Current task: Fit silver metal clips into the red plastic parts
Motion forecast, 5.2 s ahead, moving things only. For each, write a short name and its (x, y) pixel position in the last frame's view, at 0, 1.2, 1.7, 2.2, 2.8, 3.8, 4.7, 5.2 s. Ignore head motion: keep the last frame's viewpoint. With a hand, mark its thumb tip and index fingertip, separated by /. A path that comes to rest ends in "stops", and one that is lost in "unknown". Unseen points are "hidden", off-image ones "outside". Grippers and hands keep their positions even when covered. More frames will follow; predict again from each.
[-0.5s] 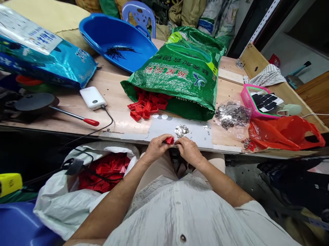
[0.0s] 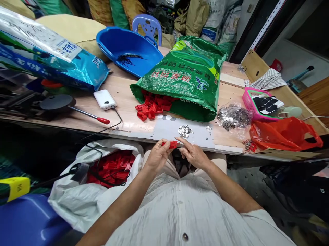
red plastic part: hidden hidden hidden hidden (172, 131) (179, 146) (180, 148) (180, 155)
small yellow-handled metal tool: hidden hidden hidden hidden (197, 135) hidden (192, 140) (191, 148)
left hand: (171, 142)/(170, 144) (125, 158)/(120, 155) (149, 127)/(145, 119) (156, 114)/(154, 112) (174, 138)/(171, 137) (177, 149)/(181, 143) (177, 151)/(181, 145) (180, 158)/(183, 152)
right hand: (181, 149)/(175, 139) (213, 135)/(211, 132) (212, 133)/(211, 133) (211, 134)/(211, 134) (193, 137)/(192, 138) (186, 144)/(183, 146) (186, 145)/(187, 143) (184, 153)/(185, 148)

